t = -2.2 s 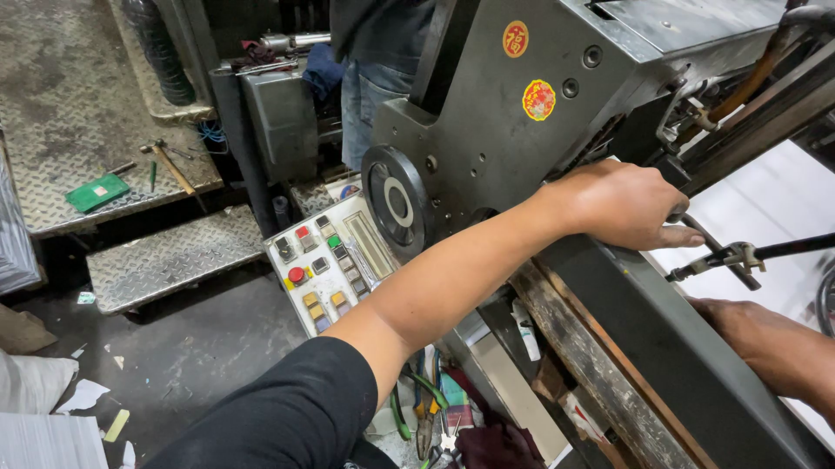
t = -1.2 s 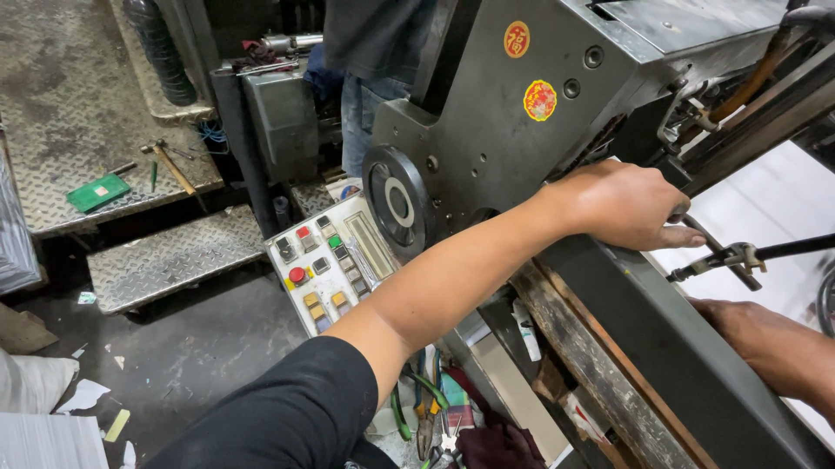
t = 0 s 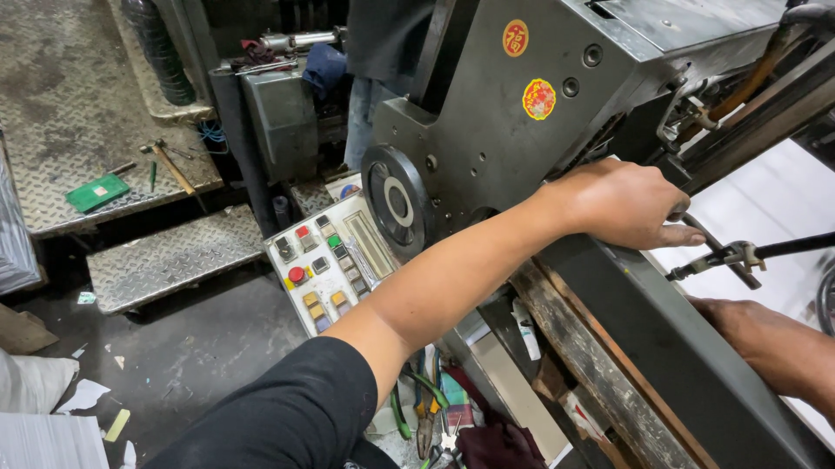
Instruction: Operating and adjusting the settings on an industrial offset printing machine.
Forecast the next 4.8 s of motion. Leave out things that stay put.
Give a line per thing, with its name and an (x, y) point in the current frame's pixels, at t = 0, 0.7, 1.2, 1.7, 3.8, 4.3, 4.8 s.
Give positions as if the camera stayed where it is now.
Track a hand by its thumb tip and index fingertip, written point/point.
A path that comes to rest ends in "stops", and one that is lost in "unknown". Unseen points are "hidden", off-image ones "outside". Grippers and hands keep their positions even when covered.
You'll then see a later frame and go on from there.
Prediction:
right hand: (693, 335)/(685, 308) (694, 331)/(685, 308) (695, 337)/(688, 308) (698, 332)/(689, 309) outside (759, 408)/(762, 399) (667, 313)/(667, 295)

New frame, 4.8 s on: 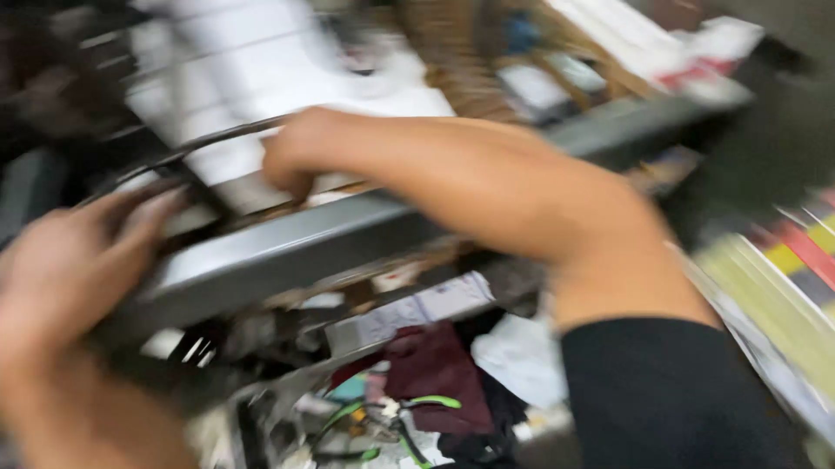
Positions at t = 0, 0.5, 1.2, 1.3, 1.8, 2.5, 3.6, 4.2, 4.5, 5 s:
left hand: (163, 204)/(156, 198) (158, 221)/(145, 204) (164, 220)/(153, 205) (162, 222)/(153, 206) (160, 222)/(149, 204) (157, 221)/(145, 203) (158, 217)/(145, 202) (158, 220)/(149, 232) stops
right hand: (280, 210)/(266, 200) (304, 239)/(277, 233) (310, 209)/(290, 203) (310, 208)/(287, 201) (307, 215)/(287, 208) (303, 212)/(278, 206) (307, 203)/(281, 197) (313, 203)/(277, 199) stops

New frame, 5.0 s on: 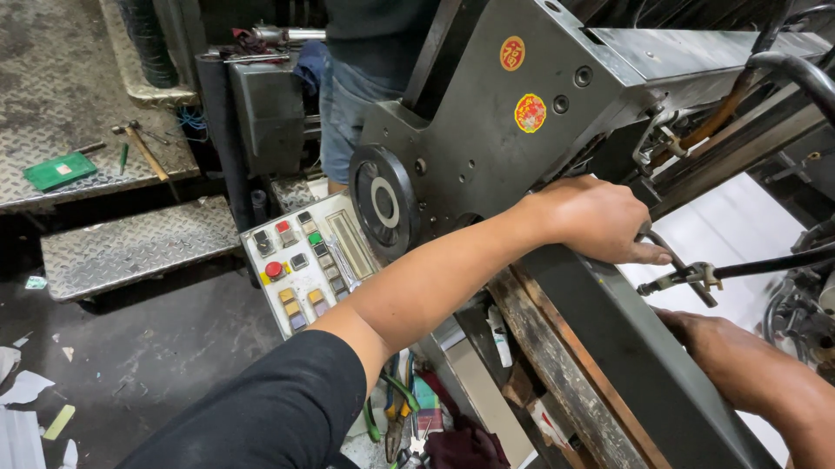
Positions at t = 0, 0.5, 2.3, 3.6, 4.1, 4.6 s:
left hand: (667, 265)/(621, 243) (668, 264)/(620, 242) (662, 258)/(634, 232) (627, 285)/(616, 256) (584, 289)/(595, 259) (629, 303)/(609, 267)

